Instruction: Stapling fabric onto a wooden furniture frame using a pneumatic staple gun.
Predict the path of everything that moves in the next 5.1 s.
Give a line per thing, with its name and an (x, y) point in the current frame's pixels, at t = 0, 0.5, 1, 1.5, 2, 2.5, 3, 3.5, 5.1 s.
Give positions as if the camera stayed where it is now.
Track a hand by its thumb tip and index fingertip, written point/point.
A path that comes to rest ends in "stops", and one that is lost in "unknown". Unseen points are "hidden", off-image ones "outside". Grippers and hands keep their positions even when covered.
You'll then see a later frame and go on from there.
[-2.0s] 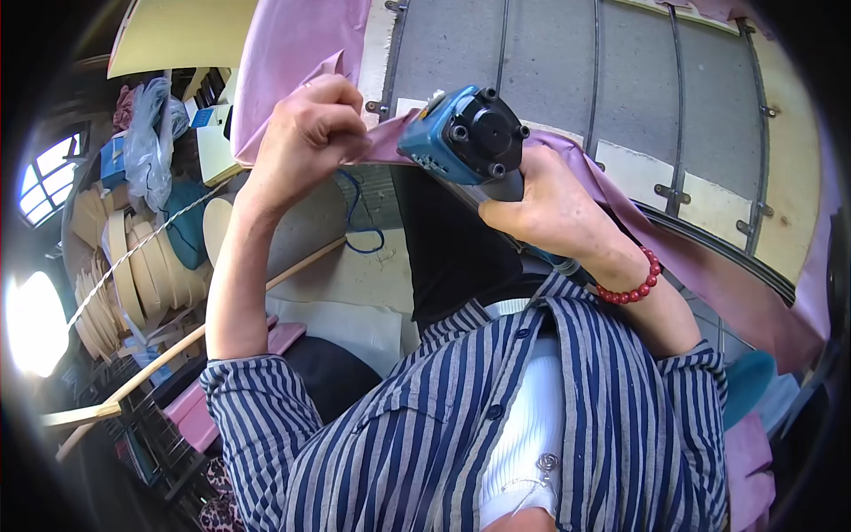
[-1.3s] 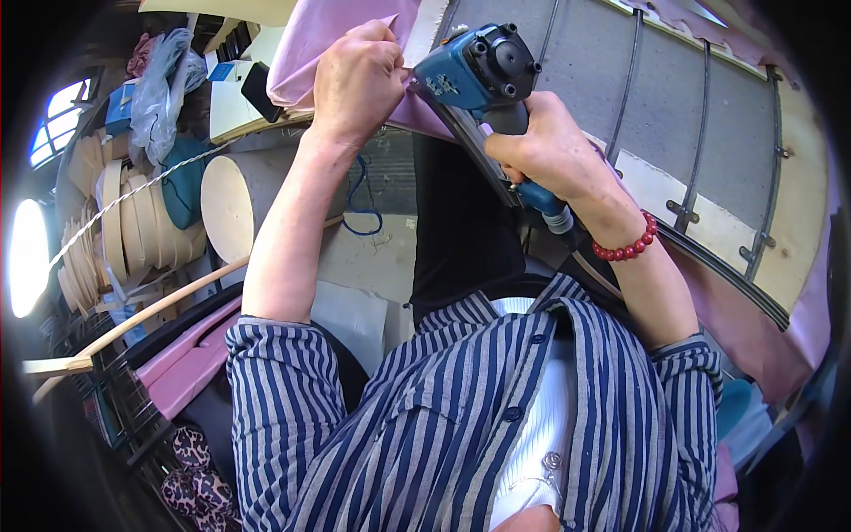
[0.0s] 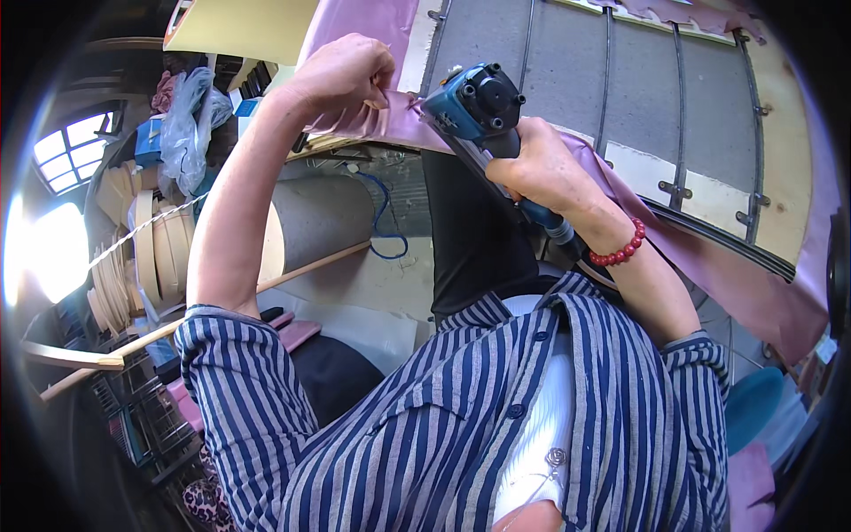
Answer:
blue pneumatic staple gun: (479, 113) (459, 96) (443, 87) (471, 88) (446, 86) (430, 82) (556, 155) (692, 265) (732, 106)
wooden chair frame with pink fabric: (585, 86) (575, 86) (573, 84) (581, 86) (575, 83) (573, 80) (582, 77) (596, 75) (577, 68)
left hand: (372, 104)/(372, 88) (382, 81)/(378, 77) (387, 76)/(382, 74) (388, 74)/(381, 69) (389, 74)/(383, 66) (390, 72)/(385, 61) (393, 73)/(390, 72) (573, 173)/(588, 127) (650, 207)/(654, 197)
right hand: (493, 166)/(491, 162) (475, 151)/(474, 146) (454, 137)/(456, 133) (482, 144)/(480, 134) (456, 145)/(448, 138) (442, 137)/(443, 136) (565, 208)/(560, 198) (666, 300)/(670, 300) (778, 195)/(766, 83)

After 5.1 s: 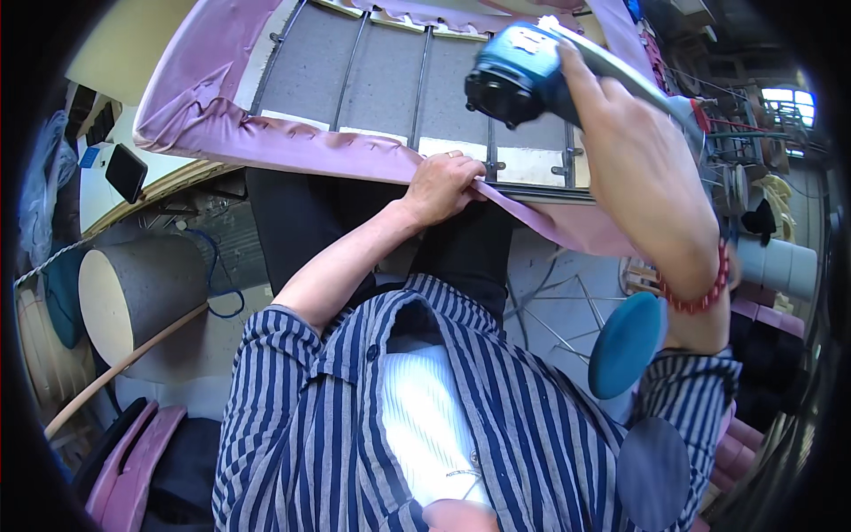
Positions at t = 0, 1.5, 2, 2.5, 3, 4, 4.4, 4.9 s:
blue pneumatic staple gun: (545, 80) (496, 76) stops
wooden chair frame with pink fabric: (406, 82) (427, 91) stops
left hand: (476, 190)/(478, 181) (470, 196)/(474, 187) (478, 164)/(477, 159) (475, 168)/(476, 164) (475, 166)/(474, 163) (483, 151)/(479, 150) (481, 148)/(477, 145) (481, 148)/(470, 144)
right hand: (593, 134)/(577, 57) (549, 202)/(551, 202) (548, 171)/(552, 175) (516, 185)/(533, 170) (495, 187)/(504, 181) (500, 153)/(506, 157) stops

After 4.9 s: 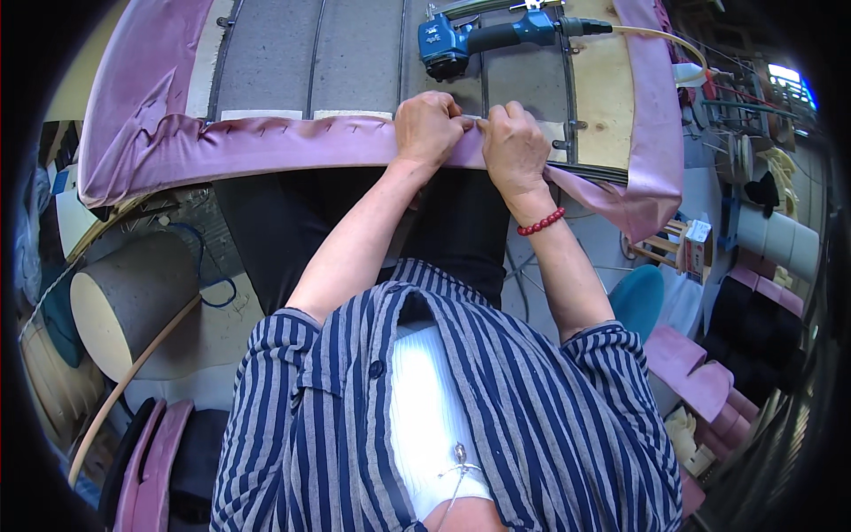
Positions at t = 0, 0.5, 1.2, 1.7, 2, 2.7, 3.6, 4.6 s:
blue pneumatic staple gun: (479, 39) (479, 39) (479, 39) (487, 19) (586, 68) (508, 133) (494, 136) (494, 140)
left hand: (467, 120)/(454, 115) (468, 121)/(452, 115) (465, 122)/(451, 116) (471, 125)/(456, 118) (466, 121)/(453, 117) (463, 116)/(458, 113) (459, 107)/(454, 102) (421, 137)/(408, 122)
right hand: (482, 123)/(493, 124) (498, 128)/(501, 128) (524, 84)/(518, 64) (503, 33)/(490, 5) (598, 125)/(596, 102) (523, 167)/(529, 158) (507, 175)/(513, 164) (499, 178)/(508, 174)

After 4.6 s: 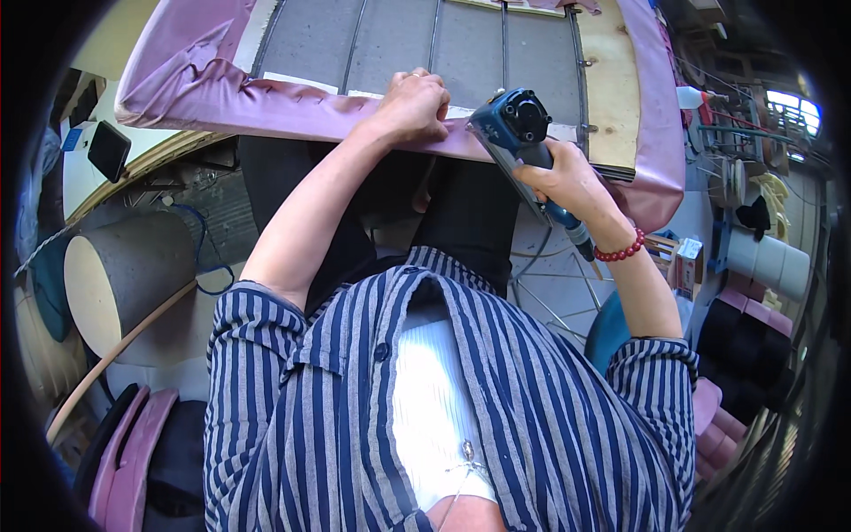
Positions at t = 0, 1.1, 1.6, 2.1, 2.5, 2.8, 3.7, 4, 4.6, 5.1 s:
blue pneumatic staple gun: (516, 136) (509, 142) (507, 134) (486, 117) (531, 139) (616, 275) (693, 125) (740, 194) stops
wooden chair frame with pink fabric: (423, 47) (423, 53) (419, 53) (421, 57) (424, 49) (442, 50) (463, 21) (507, 37) (712, 80) hidden
left hand: (444, 131)/(433, 116) (438, 89)/(436, 89) (441, 123)/(434, 115) (445, 108)/(437, 106) (433, 95)/(429, 91) (456, 120)/(444, 107) (422, 112)/(421, 99) (527, 167)/(504, 107) (559, 219)/(539, 169) (787, 382)/(804, 250)
right hand: (519, 170)/(526, 168) (510, 178)/(514, 173) (511, 175)/(516, 169) (491, 154)/(497, 152) (526, 179)/(529, 181) (611, 306)/(614, 296) (562, 58)/(561, 49) (540, 87)/(541, 73) (758, 196)/(737, 92) unknown

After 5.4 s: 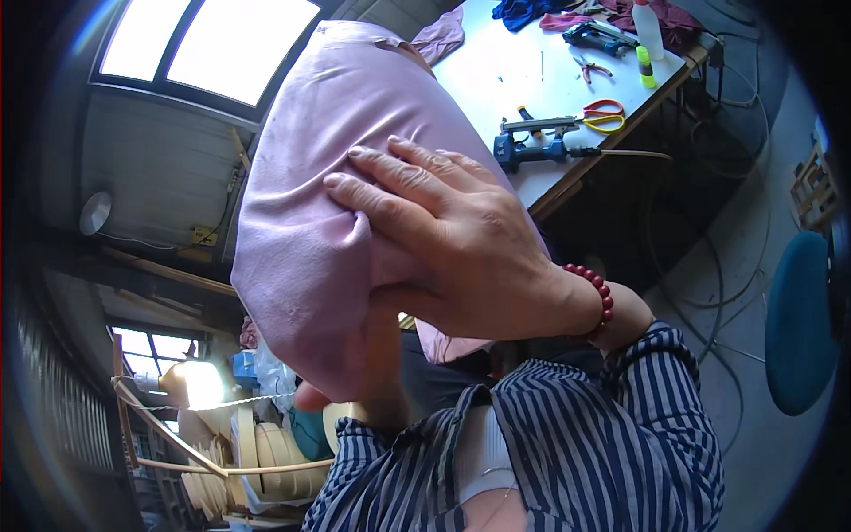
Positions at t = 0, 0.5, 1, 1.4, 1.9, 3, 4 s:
wooden chair frame with pink fabric: (366, 199) (372, 211) (365, 217) (371, 219) (370, 223) (377, 216) (409, 199)
left hand: (262, 363)/(264, 265) (294, 400)/(257, 322) (324, 406)/(253, 377) (236, 353)/(185, 362) (232, 334)/(178, 353) (173, 387)/(170, 342) (456, 400)/(428, 335)
right hand: (368, 300)/(332, 192) (449, 257)/(463, 194) (451, 335)/(462, 299) (454, 331)/(453, 318) (490, 310)/(499, 254) (485, 342)/(477, 289) (489, 316)/(486, 286)

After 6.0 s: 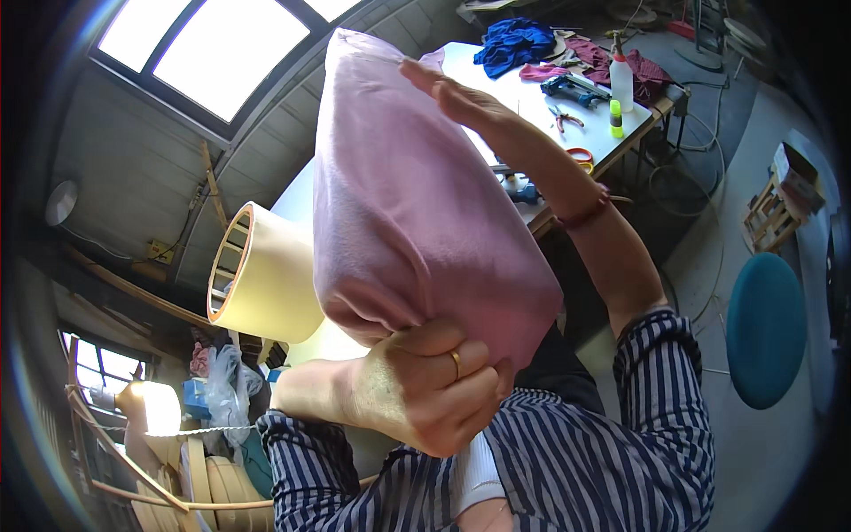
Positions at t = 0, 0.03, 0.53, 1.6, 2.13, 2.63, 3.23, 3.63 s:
wooden chair frame with pink fabric: (419, 213) (411, 213) (370, 205) (417, 292) (444, 280) (449, 276) (458, 273) (470, 274)
left hand: (468, 373)/(490, 370) (469, 376)/(492, 372) (470, 377)/(484, 376) (535, 455)/(547, 448) (519, 166)/(534, 168) (515, 192)/(520, 198) (538, 175)/(535, 177) (548, 177)/(551, 184)
right hand: (439, 107)/(402, 70) (409, 104)/(387, 72) (576, 313)/(444, 330) (557, 162)/(531, 140) (552, 208)/(550, 157) (544, 237)/(543, 174) (543, 181)/(537, 150) (532, 163)/(529, 146)

